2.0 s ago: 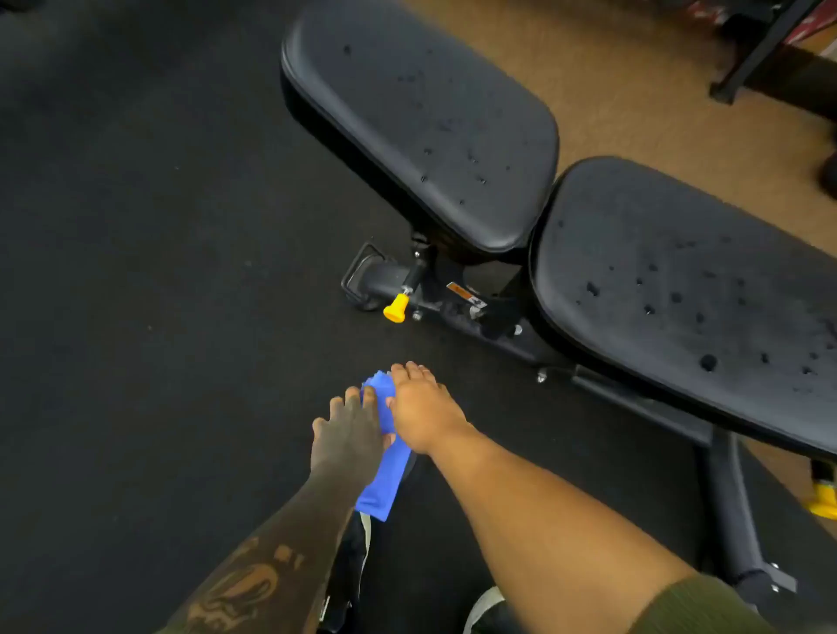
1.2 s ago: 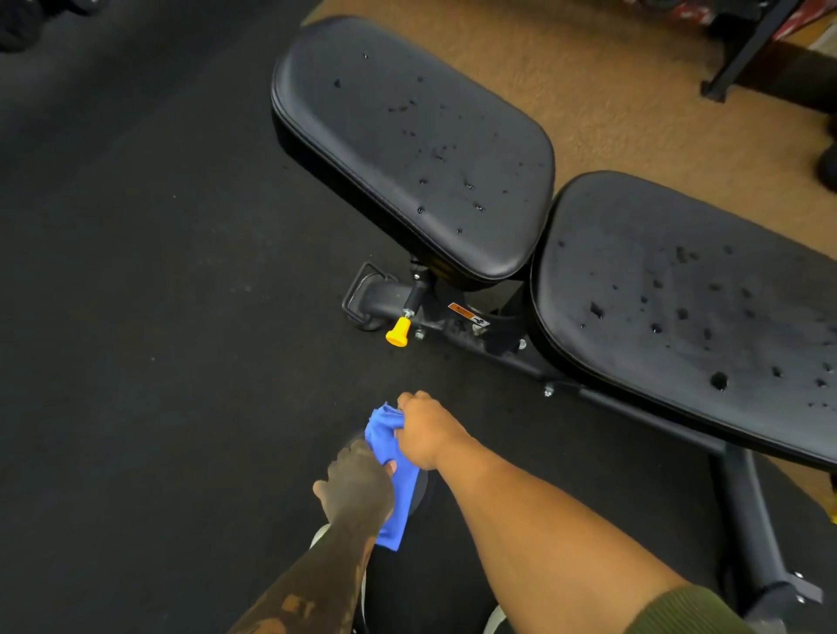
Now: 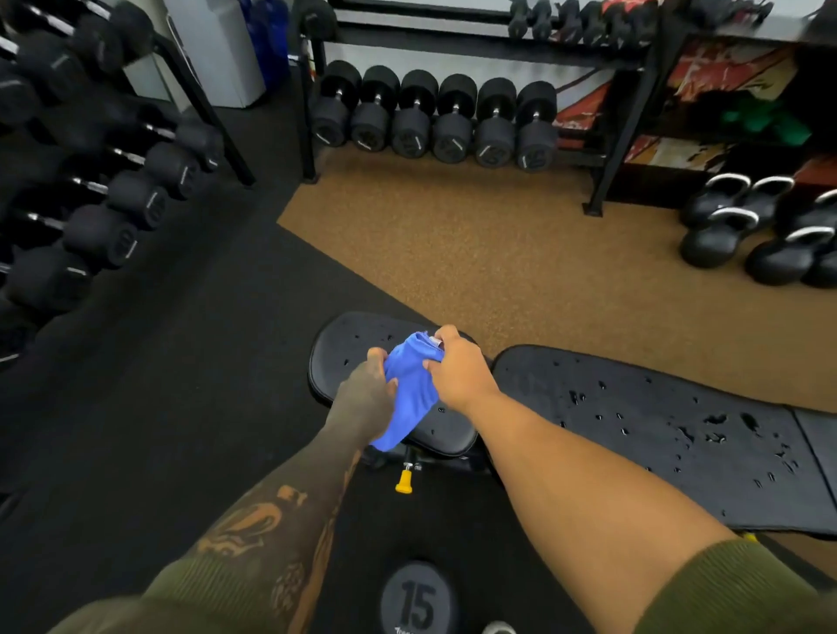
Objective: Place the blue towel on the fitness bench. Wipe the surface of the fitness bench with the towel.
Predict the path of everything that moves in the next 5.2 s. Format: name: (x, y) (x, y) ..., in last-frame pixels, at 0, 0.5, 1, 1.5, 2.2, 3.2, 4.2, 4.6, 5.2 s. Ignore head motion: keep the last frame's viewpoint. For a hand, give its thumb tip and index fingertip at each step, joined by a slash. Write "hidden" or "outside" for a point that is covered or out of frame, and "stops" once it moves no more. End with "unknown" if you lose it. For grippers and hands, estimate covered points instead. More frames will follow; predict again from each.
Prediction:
blue towel: (409, 386) (418, 373) (412, 373) (391, 368) (366, 355) (369, 345) (397, 379) (413, 374) (439, 372)
left hand: (392, 377)/(386, 364) (401, 369)/(397, 368) (370, 355)/(357, 326) (344, 345)/(329, 324) (352, 338)/(336, 315) (350, 336)/(336, 310) (389, 356)/(378, 326) (396, 363)/(383, 331) (420, 364)/(406, 334)
right hand: (434, 361)/(435, 350) (437, 350)/(435, 334) (405, 375)/(423, 349) (369, 371)/(388, 339) (348, 358)/(360, 327) (349, 344)/(370, 314) (376, 380)/(395, 348) (395, 369)/(411, 342) (421, 368)/(440, 341)

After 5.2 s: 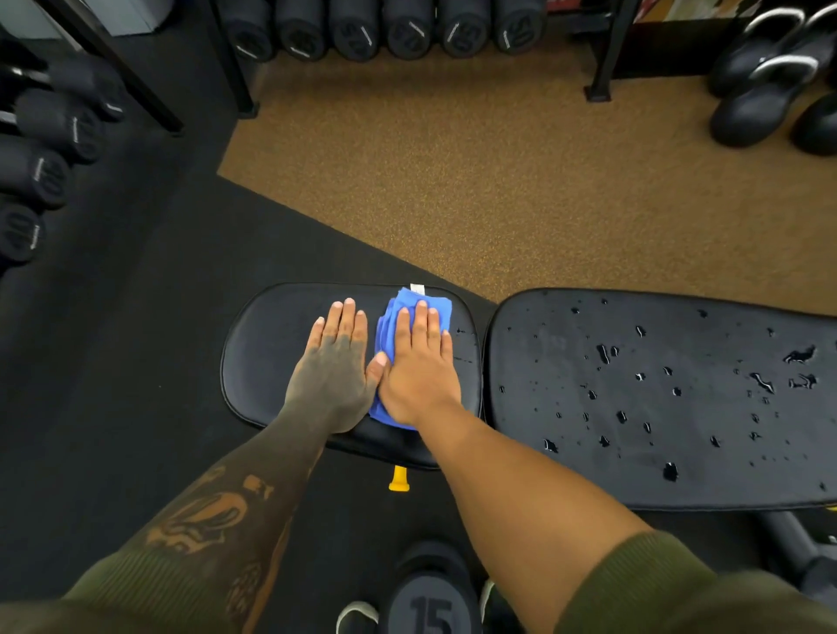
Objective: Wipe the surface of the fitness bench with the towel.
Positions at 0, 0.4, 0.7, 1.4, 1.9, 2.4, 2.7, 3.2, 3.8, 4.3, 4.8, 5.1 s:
blue towel: (411, 357) (430, 379) (416, 375) (424, 365) (433, 335) (427, 351) (424, 363) (434, 373) (444, 384) (552, 389) (544, 390) (532, 404)
left hand: (380, 351)/(357, 308) (382, 358)/(358, 313) (382, 361)/(359, 315) (390, 359)/(362, 311) (378, 350)/(352, 305) (358, 349)/(333, 305) (373, 351)/(350, 305) (416, 350)/(390, 305) (411, 376)/(393, 337) (430, 396)/(417, 346) (472, 400)/(464, 354) (476, 395)/(468, 348)
right hand: (386, 351)/(410, 308) (404, 376)/(426, 329) (390, 372)/(410, 326) (400, 363)/(420, 317) (409, 327)/(431, 289) (407, 344)/(429, 303) (396, 361)/(421, 315) (409, 366)/(427, 323) (429, 386)/(435, 340) (548, 392)/(554, 352) (518, 388)/(533, 348) (505, 407)/(512, 361)

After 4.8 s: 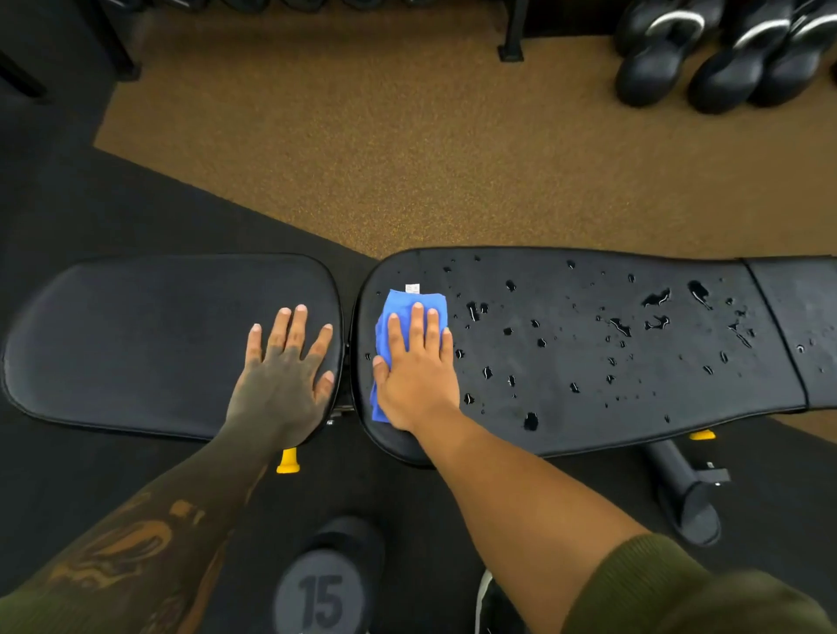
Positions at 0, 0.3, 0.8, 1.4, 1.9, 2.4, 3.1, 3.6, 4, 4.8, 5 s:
blue towel: (409, 354) (396, 369) (383, 380) (409, 379) (432, 361) (459, 361) (480, 363) (499, 367) (518, 381) (466, 321) (446, 339)
left hand: (327, 371)/(321, 323) (333, 366)/(325, 316) (349, 350)/(327, 305) (354, 353)/(327, 307) (384, 360)/(371, 317) (408, 368)/(388, 324) (414, 373)/(389, 327) (428, 370)/(399, 326) (430, 367)/(398, 325) (416, 346)/(388, 308) (404, 341)/(375, 311)
right hand: (380, 354)/(398, 311) (366, 376)/(374, 326) (354, 388)/(359, 337) (385, 384)/(389, 335) (405, 366)/(412, 318) (434, 362)/(442, 316) (451, 367)/(458, 320) (475, 370)/(480, 323) (499, 384)/(500, 336) (442, 324)/(448, 281) (428, 346)/(423, 302)

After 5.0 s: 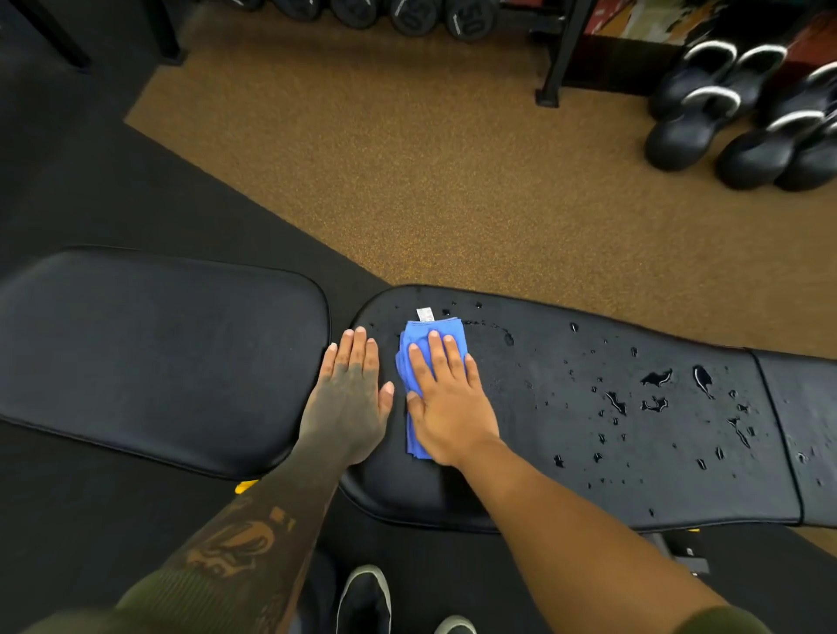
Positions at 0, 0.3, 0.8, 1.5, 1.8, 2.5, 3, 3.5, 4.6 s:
blue towel: (433, 386) (430, 354) (420, 354) (432, 335) (462, 338) (467, 348) (489, 355) (509, 378) (556, 420)
left hand: (388, 383)/(365, 344) (381, 379)/(362, 335) (369, 373)/(346, 334) (385, 380)/(364, 331) (403, 377)/(391, 327) (431, 369)/(422, 323) (429, 366)/(413, 321) (478, 382)/(456, 337) (511, 408)/(494, 360)
right hand: (413, 391)/(416, 343) (406, 352)/(416, 309) (397, 351)/(405, 308) (410, 335)/(420, 294) (441, 335)/(453, 296) (448, 346)/(460, 305) (468, 353)/(482, 313) (488, 379)/(498, 335) (531, 420)/(541, 372)

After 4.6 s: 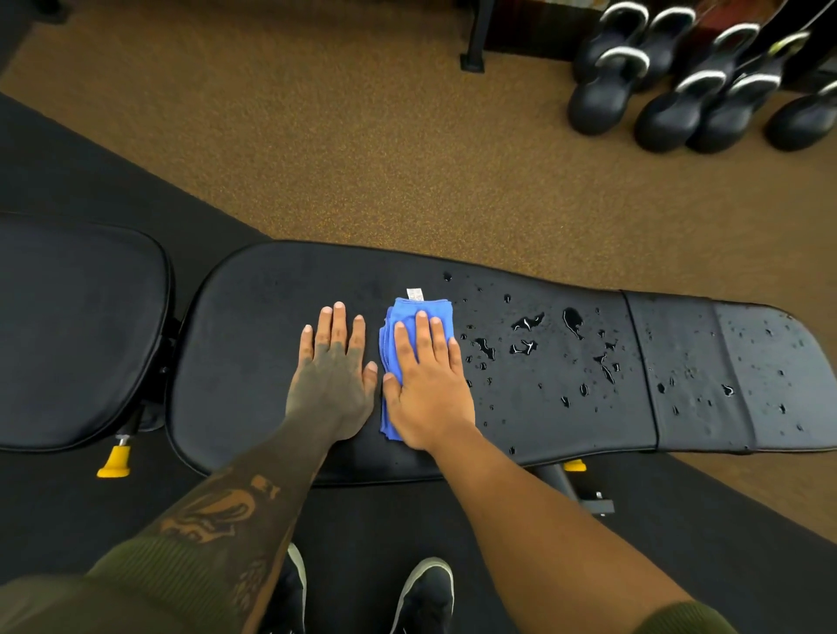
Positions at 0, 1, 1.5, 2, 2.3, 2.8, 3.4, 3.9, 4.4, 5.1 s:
blue towel: (417, 367) (444, 371) (482, 369) (472, 368) (461, 337) (482, 323) (485, 307) (488, 321) (494, 335) (493, 334)
left hand: (371, 359)/(355, 312) (374, 361)/(355, 313) (401, 363)/(380, 313) (404, 363)/(383, 314) (405, 362)/(384, 313) (404, 362)/(383, 312) (423, 344)/(402, 296) (425, 343)/(404, 294) (429, 347)/(410, 297) (445, 356)/(435, 310)
right hand: (390, 370)/(404, 321) (421, 375)/(429, 326) (462, 367)/(476, 322) (455, 370)/(462, 322) (438, 335)/(450, 290) (460, 323)/(474, 280) (466, 304)/(480, 264) (472, 320)/(483, 280) (478, 334)/(490, 292) (465, 332)/(473, 288)

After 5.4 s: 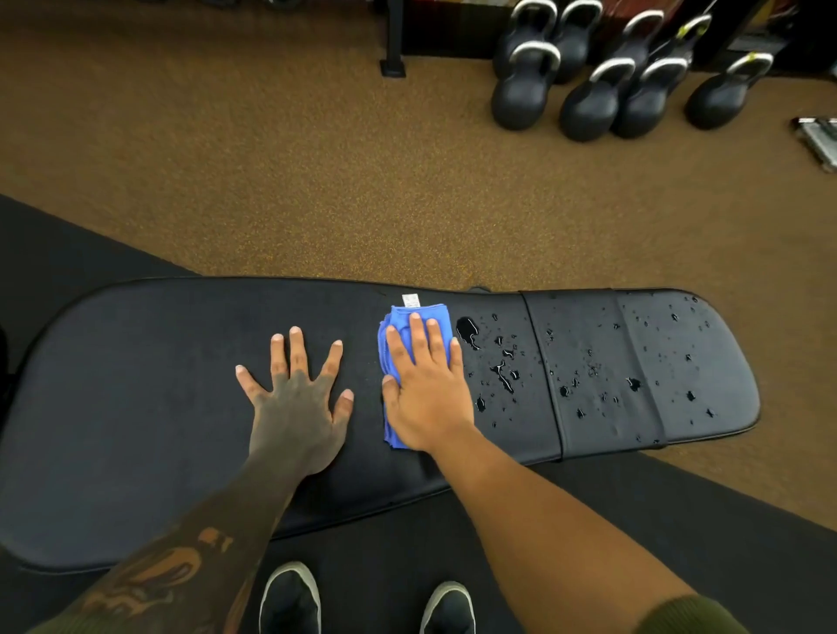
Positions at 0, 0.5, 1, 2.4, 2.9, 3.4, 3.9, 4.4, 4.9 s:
blue towel: (416, 374) (419, 374) (434, 374) (482, 388) (486, 404) (492, 393) (498, 371) (497, 343) (501, 344)
left hand: (348, 388)/(334, 339) (365, 387)/(343, 335) (381, 388)/(357, 339) (414, 389)/(396, 340) (414, 388)/(391, 339) (436, 383)/(410, 335) stops
right hand: (388, 375)/(394, 325) (398, 376)/(400, 327) (411, 374)/(416, 326) (464, 388)/(463, 340) (469, 406)/(463, 357) (472, 394)/(473, 346) (474, 368)/(482, 323) (474, 339)/(482, 296) (482, 339)/(486, 297)

